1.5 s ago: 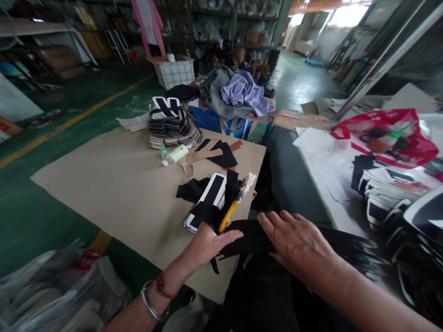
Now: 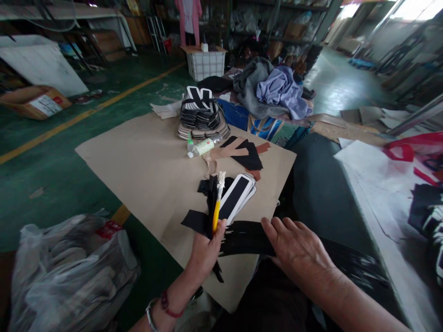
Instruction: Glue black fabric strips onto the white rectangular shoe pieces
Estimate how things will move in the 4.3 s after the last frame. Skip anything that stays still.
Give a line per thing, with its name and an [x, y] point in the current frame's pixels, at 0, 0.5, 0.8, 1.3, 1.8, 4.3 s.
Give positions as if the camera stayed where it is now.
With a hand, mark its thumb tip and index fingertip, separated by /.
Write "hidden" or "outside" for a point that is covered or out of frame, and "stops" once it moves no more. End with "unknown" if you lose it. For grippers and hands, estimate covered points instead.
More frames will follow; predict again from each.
yellow-handled glue brush: [218, 205] [190, 206] [161, 185] [171, 190] [171, 197] hidden
bundle of black fabric strips: [204, 218] [175, 220] [143, 200] [158, 201] [159, 209] hidden
stack of black-striped white shoe pieces: [287, 244] [256, 233] [227, 193] [217, 188] [218, 191] [196, 187]
left hand: [225, 221]/[224, 222] [198, 219]/[204, 216] [173, 198]/[180, 197] [176, 199]/[182, 196] [177, 205]/[181, 203] unknown
right hand: [276, 239]/[263, 221] [244, 227]/[237, 212] [217, 195]/[211, 182] [209, 188]/[201, 182] [207, 190]/[200, 187] [198, 188]/[195, 172]

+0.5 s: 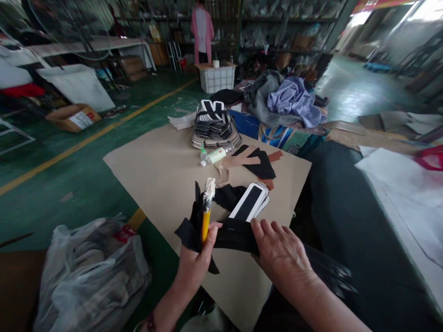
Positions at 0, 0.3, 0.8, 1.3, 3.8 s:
yellow-handled glue brush: [207, 214] [180, 193] [187, 197] [187, 205] hidden
bundle of black fabric strips: [192, 228] [164, 207] [176, 208] [176, 216] hidden
stack of black-striped white shoe pieces: [273, 245] [242, 203] [231, 196] [232, 200] [209, 195]
left hand: [215, 227]/[220, 225] [192, 206]/[197, 205] [192, 207]/[197, 204] [193, 212]/[197, 210] unknown
right hand: [260, 239]/[253, 222] [232, 204]/[226, 191] [223, 197]/[215, 190] [221, 198]/[214, 195] [211, 196]/[208, 180]

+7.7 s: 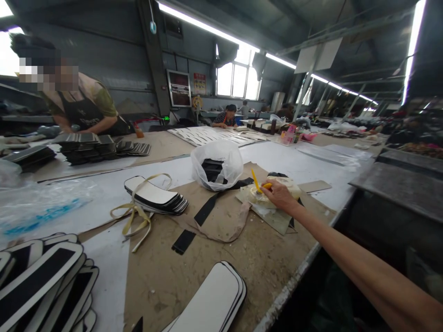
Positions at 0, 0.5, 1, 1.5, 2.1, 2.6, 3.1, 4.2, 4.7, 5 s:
yellow-handled glue brush: [267, 186] [290, 216] outside outside [239, 314] outside hidden hidden hidden outside
right hand: [262, 188]/[262, 187] [285, 207]/[284, 211] outside outside/[207, 324] [239, 315]/[234, 310] outside unknown

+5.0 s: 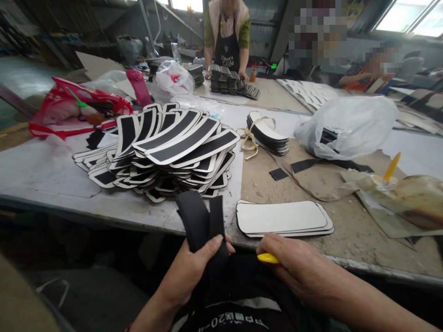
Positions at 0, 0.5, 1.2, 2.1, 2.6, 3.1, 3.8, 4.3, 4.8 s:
yellow-handled glue brush: [270, 259] [295, 200] [276, 206] [270, 206] [266, 206] [324, 210] [315, 209] [326, 206] [360, 232]
bundle of black fabric strips: [198, 224] [212, 213] [217, 208] [217, 204] [217, 202] [217, 204] [217, 206] [218, 203] [210, 206]
black fabric strip: [239, 263] [278, 216] [275, 219] [273, 219] [273, 218] [274, 216] [268, 221] [270, 220] [272, 218]
left hand: [222, 235]/[227, 239] [235, 213]/[233, 218] [245, 212]/[239, 212] [244, 207]/[234, 197] [244, 206]/[236, 197] [242, 210]/[232, 200] [242, 214]/[228, 203] [243, 213]/[234, 206] [237, 210]/[226, 201]
right hand: [279, 264]/[266, 265] [275, 202]/[283, 216] [266, 208]/[272, 217] [262, 206]/[268, 217] [260, 206]/[265, 215] [313, 207]/[317, 217] [305, 207]/[312, 213] [318, 205]/[326, 210] [327, 209]/[343, 224]

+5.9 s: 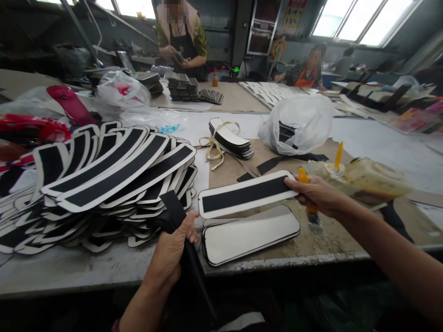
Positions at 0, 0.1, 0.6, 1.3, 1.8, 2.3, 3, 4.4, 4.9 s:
yellow-handled glue brush: [309, 198] [310, 193] [291, 220] [298, 226] [288, 251] [260, 275] [270, 240] [238, 284] [307, 244]
bundle of black fabric strips: [173, 215] [171, 219] [178, 240] [177, 242] [179, 242] [176, 247] [176, 247] [179, 288] [161, 273]
black fabric strip: hidden hidden hidden hidden hidden hidden hidden [211, 276] [289, 256]
left hand: [197, 215]/[196, 223] [199, 217]/[195, 220] [208, 244]/[203, 246] [208, 244]/[206, 244] [213, 242]/[205, 244] [207, 247]/[204, 243] [207, 246]/[206, 248] [213, 304]/[216, 274] [198, 271]/[198, 277]
right hand: [284, 181]/[295, 191] [283, 175]/[296, 185] [301, 202]/[282, 215] [292, 221]/[294, 221] [284, 253]/[274, 246] [256, 274]/[249, 272] [265, 238]/[263, 241] [210, 277]/[222, 284] [277, 255]/[287, 254]

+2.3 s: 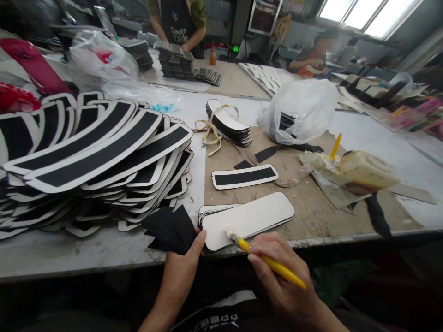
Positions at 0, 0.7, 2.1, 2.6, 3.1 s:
yellow-handled glue brush: [262, 257] [272, 224] [240, 267] [310, 228] [225, 216]
bundle of black fabric strips: [172, 231] [172, 230] [177, 270] [157, 256] [170, 228]
black fabric strip: hidden hidden [211, 259] [291, 240] [241, 228]
left hand: [205, 230]/[201, 226] [205, 230]/[204, 232] [214, 286]/[216, 257] [197, 253]/[195, 259] [206, 234]/[199, 235]
right hand: [257, 257]/[251, 255] [267, 223]/[264, 225] [211, 260]/[223, 267] [279, 239]/[288, 237] [223, 230]/[235, 226]

